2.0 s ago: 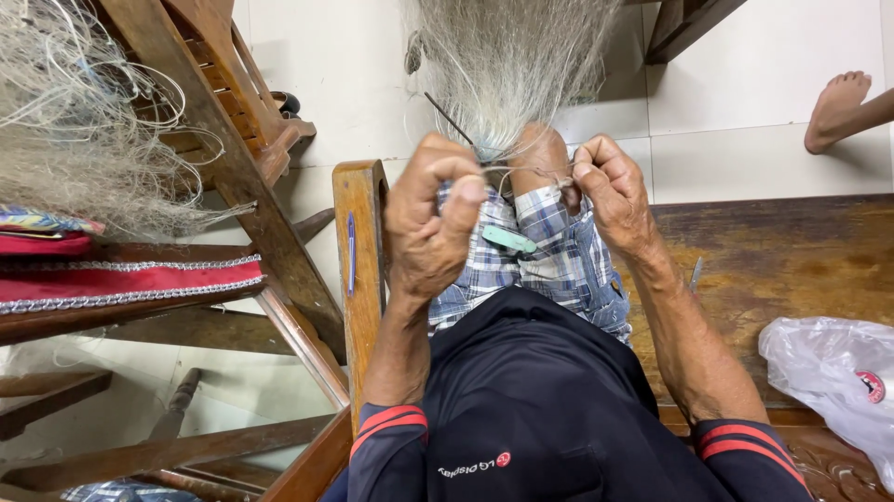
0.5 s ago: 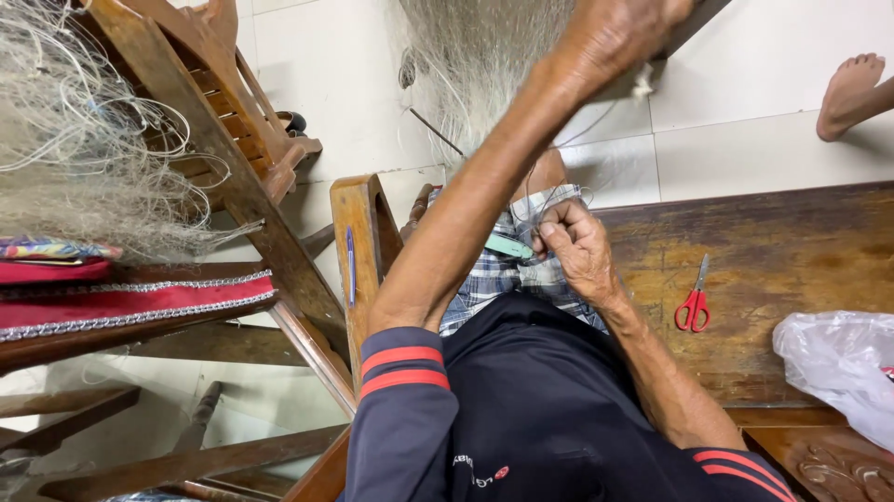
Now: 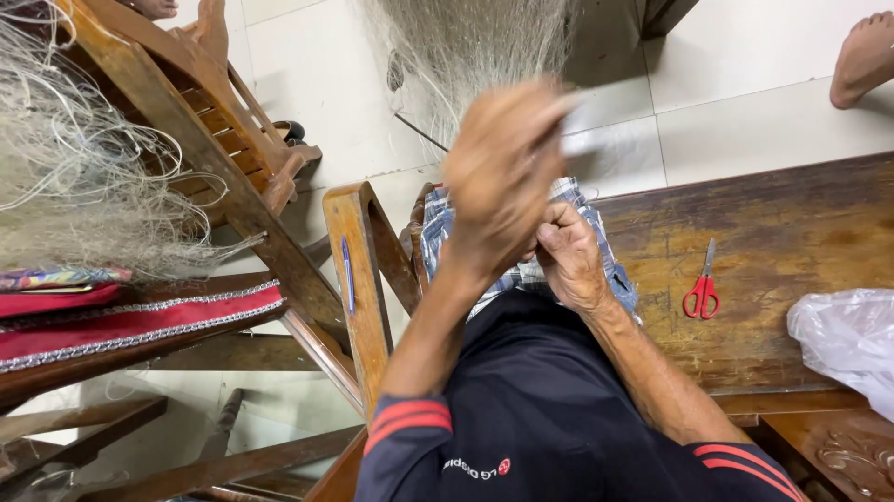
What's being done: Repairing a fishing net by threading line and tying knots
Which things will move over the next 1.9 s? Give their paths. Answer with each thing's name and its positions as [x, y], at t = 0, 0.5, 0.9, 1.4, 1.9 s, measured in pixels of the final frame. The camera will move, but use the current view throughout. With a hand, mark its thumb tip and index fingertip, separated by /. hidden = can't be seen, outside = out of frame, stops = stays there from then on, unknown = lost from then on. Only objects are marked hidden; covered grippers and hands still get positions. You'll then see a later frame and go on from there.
translucent nylon fishing line: [570, 160] [528, 221] [521, 232] [546, 204] [687, 210]
left hand: [565, 128]/[566, 105] [522, 221]/[522, 212] [517, 224]/[517, 228] [503, 224]/[502, 228] [506, 229]/[505, 232]
right hand: [542, 230]/[539, 226] [534, 226]/[534, 221] [521, 241]/[526, 235] [590, 184]/[587, 192] [889, 155]/[860, 178]

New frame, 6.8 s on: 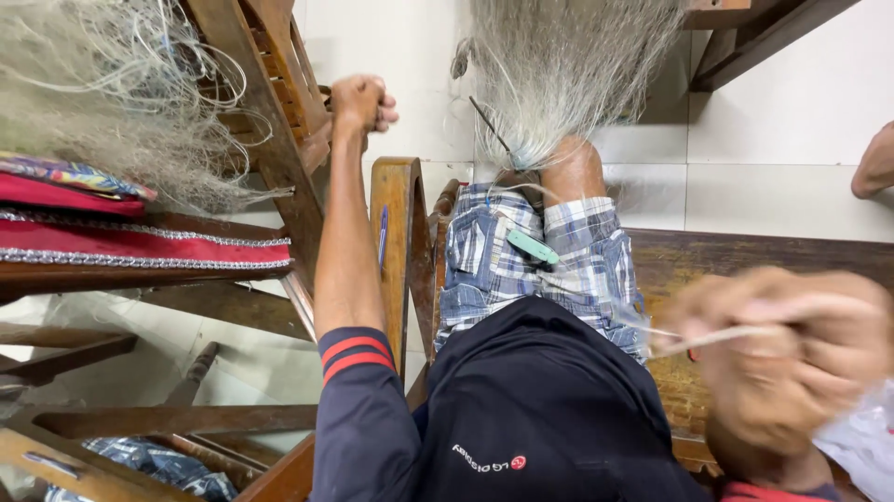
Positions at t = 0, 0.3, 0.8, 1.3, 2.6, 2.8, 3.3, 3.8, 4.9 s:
translucent nylon fishing line: [615, 318] [454, 166] [327, 90] [215, 138] [482, 207] [515, 218] [499, 215] [436, 236] [517, 223]
left hand: [373, 89]/[387, 87] [335, 59]/[359, 37] [216, 112]/[243, 133] [125, 272]/[110, 278] [449, 192]/[432, 172] [508, 220]/[509, 194] [502, 229]/[503, 230] [387, 213]/[385, 208] [495, 188]/[501, 186]
right hand: [762, 346]/[723, 333] [488, 158]/[485, 170] [430, 51]/[437, 66] [430, 21]/[425, 52] [524, 227]/[525, 218] [515, 226]/[514, 215] [519, 216]/[517, 208] [490, 221]/[498, 209] [532, 237]/[528, 230]

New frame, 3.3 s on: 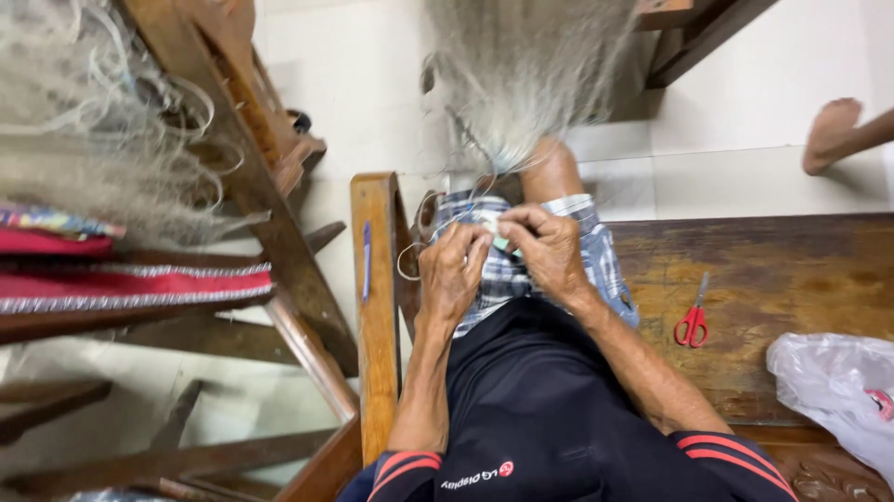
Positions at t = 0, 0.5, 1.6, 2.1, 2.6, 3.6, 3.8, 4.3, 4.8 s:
translucent nylon fishing line: [482, 223] [421, 249] [500, 229] [512, 235] [510, 240] [526, 233] [516, 230] [521, 236] [524, 247]
left hand: [487, 236]/[487, 237] [374, 231]/[370, 226] [477, 196]/[483, 194] [502, 213]/[512, 213] [505, 218]/[512, 219] [523, 231]/[527, 232] [497, 226]/[503, 227] [514, 229]/[519, 229] [521, 238]/[523, 242]
right hand: [502, 222]/[499, 215] [472, 230]/[479, 217] [515, 241]/[511, 235] [512, 247]/[507, 242] [509, 252]/[505, 248] [531, 235]/[528, 242] [533, 234]/[528, 245] [533, 243]/[530, 252] [530, 245]/[526, 251]

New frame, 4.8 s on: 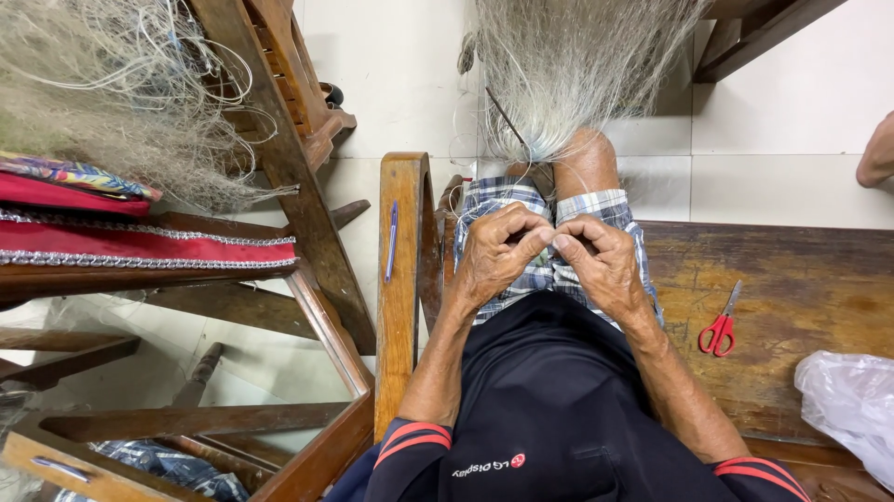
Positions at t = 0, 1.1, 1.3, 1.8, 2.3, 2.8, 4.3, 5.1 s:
right hand: [558, 235]/[554, 242] [568, 222]/[567, 226] [571, 220]/[573, 224] [584, 212]/[589, 212] [556, 230]/[555, 223] [548, 233]/[549, 228] [551, 249]/[560, 250] [558, 242]/[563, 242]

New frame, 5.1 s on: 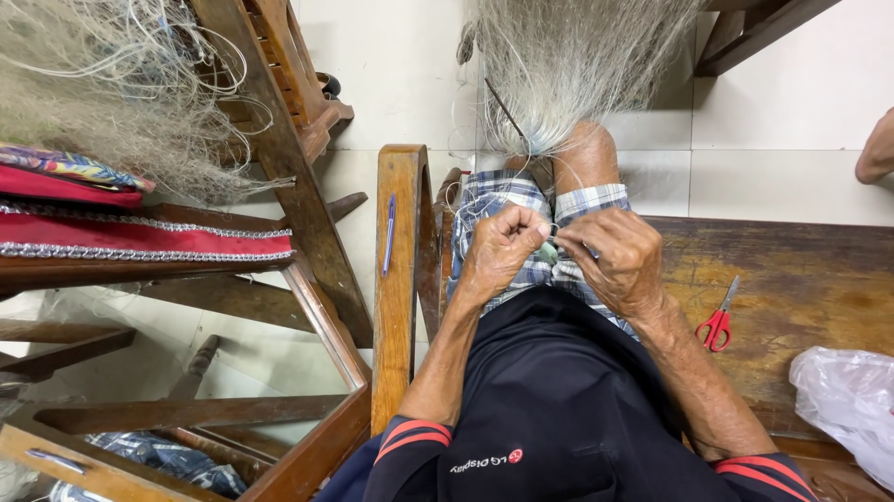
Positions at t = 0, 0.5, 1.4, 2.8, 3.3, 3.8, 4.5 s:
translucent nylon fishing line: [550, 234] [555, 234] [559, 231] [553, 220] stops
left hand: [547, 228]/[544, 229] [553, 234]/[552, 234] [555, 232]/[556, 235] [547, 221]/[550, 226] [543, 216]/[544, 223] [552, 223]/[563, 215] [544, 214]/[549, 216]
right hand: [556, 235]/[562, 236] [560, 231]/[561, 230] [564, 232]/[581, 205] [561, 217]/[556, 211] [557, 215]/[554, 215] [562, 217]/[566, 225] [560, 209]/[564, 214]

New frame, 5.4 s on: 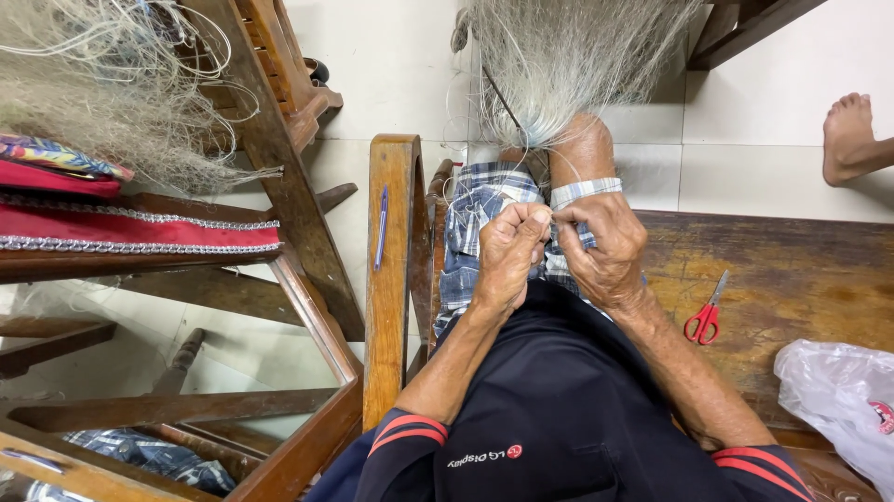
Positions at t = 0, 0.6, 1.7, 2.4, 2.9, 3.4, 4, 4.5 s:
translucent nylon fishing line: [550, 213] [552, 220] [540, 228] [537, 228] [531, 233] [534, 230] [526, 232] [522, 228]
left hand: [543, 210]/[548, 212] [546, 213]/[548, 215] [533, 239]/[533, 225] [528, 233]/[532, 225] [527, 238]/[529, 235] [527, 236]/[527, 232] [520, 235]/[523, 236] [514, 235]/[518, 234]
right hand: [561, 212]/[558, 214] [555, 218]/[555, 217] [549, 221]/[551, 224] [544, 224]/[541, 226] [538, 229]/[534, 232] [542, 227]/[537, 228] [533, 229]/[530, 231] [530, 225]/[526, 229]

